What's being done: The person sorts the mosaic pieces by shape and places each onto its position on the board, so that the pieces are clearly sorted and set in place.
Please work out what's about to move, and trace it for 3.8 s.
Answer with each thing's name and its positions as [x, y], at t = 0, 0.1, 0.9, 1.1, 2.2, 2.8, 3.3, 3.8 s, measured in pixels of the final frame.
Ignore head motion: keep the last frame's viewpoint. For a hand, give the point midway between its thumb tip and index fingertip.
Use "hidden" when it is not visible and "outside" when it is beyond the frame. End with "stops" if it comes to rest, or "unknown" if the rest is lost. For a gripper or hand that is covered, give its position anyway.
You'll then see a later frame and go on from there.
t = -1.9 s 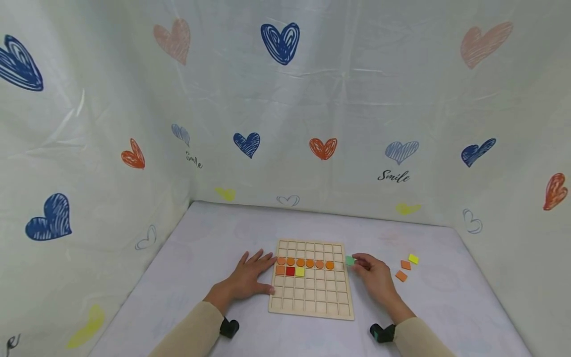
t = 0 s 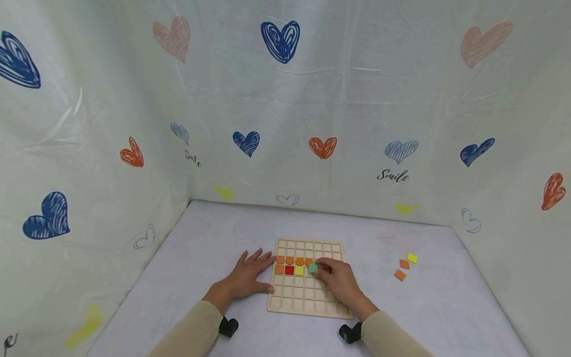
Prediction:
right hand: [312, 272] [312, 272] [309, 275] [309, 275] [317, 268] [355, 259] [394, 265] [406, 276]

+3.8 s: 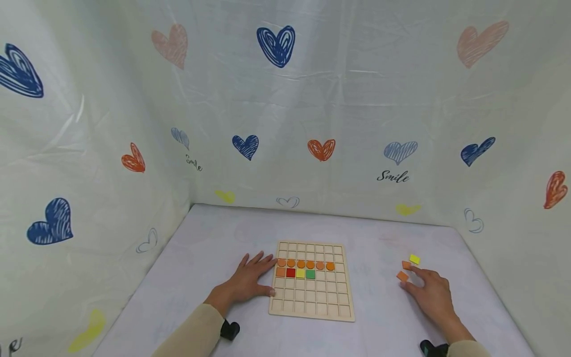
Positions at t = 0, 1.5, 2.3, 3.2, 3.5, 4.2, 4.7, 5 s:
orange square tile: [402, 277] [404, 274] [397, 272] [372, 266] [364, 265] [348, 262] [339, 262] [335, 263]
right hand: [408, 278] [409, 277] [402, 276] [375, 269] [367, 268] [349, 264] [340, 264] [335, 266]

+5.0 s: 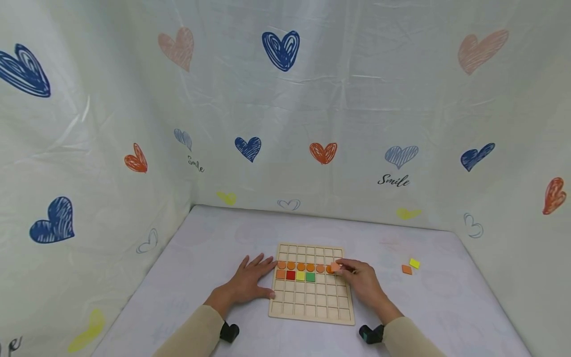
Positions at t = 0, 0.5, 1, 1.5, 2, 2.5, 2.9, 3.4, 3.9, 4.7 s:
orange square tile: [335, 266] [325, 272] [321, 277] stops
right hand: [336, 269] [324, 275] [320, 279] [319, 280] [319, 281] [320, 279] [327, 274] [353, 267] [388, 266] [411, 272]

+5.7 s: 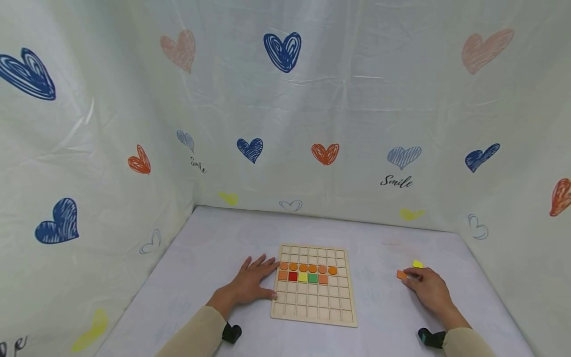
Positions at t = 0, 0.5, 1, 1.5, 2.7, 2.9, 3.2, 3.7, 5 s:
orange square tile: [401, 275] [401, 271] [392, 269] [378, 266] [351, 266] [349, 267] [342, 271] [336, 275] [333, 279]
right hand: [406, 279] [407, 275] [395, 273] [381, 271] [354, 269] [350, 270] [343, 274] [337, 278] [333, 282]

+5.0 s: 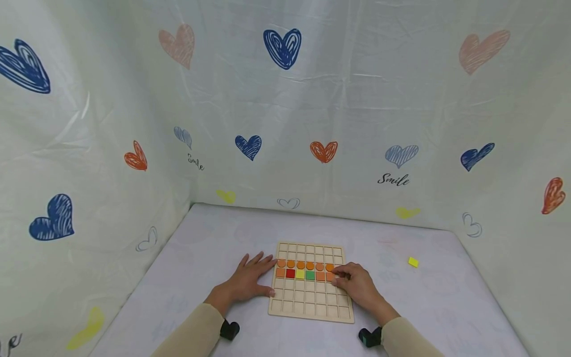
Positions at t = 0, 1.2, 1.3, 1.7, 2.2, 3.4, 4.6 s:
right hand: [331, 280] [341, 271] [344, 271] [359, 269] [396, 269] [419, 265] [415, 269]

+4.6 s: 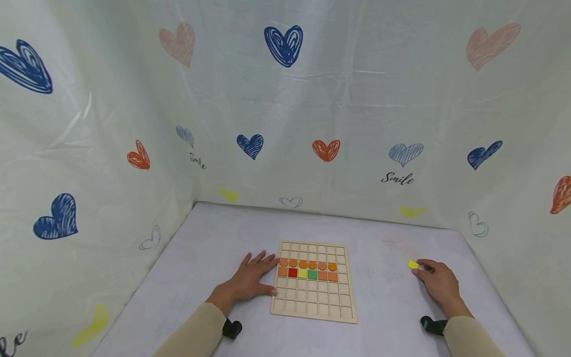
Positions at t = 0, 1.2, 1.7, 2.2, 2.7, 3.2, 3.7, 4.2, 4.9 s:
yellow square tile: [413, 265] [414, 262] [404, 262] [387, 260] [368, 263] [352, 268] [346, 273] [344, 275] hidden
right hand: [419, 269] [420, 267] [409, 266] [389, 265] [370, 266] [354, 271] [348, 276] [346, 280] unknown

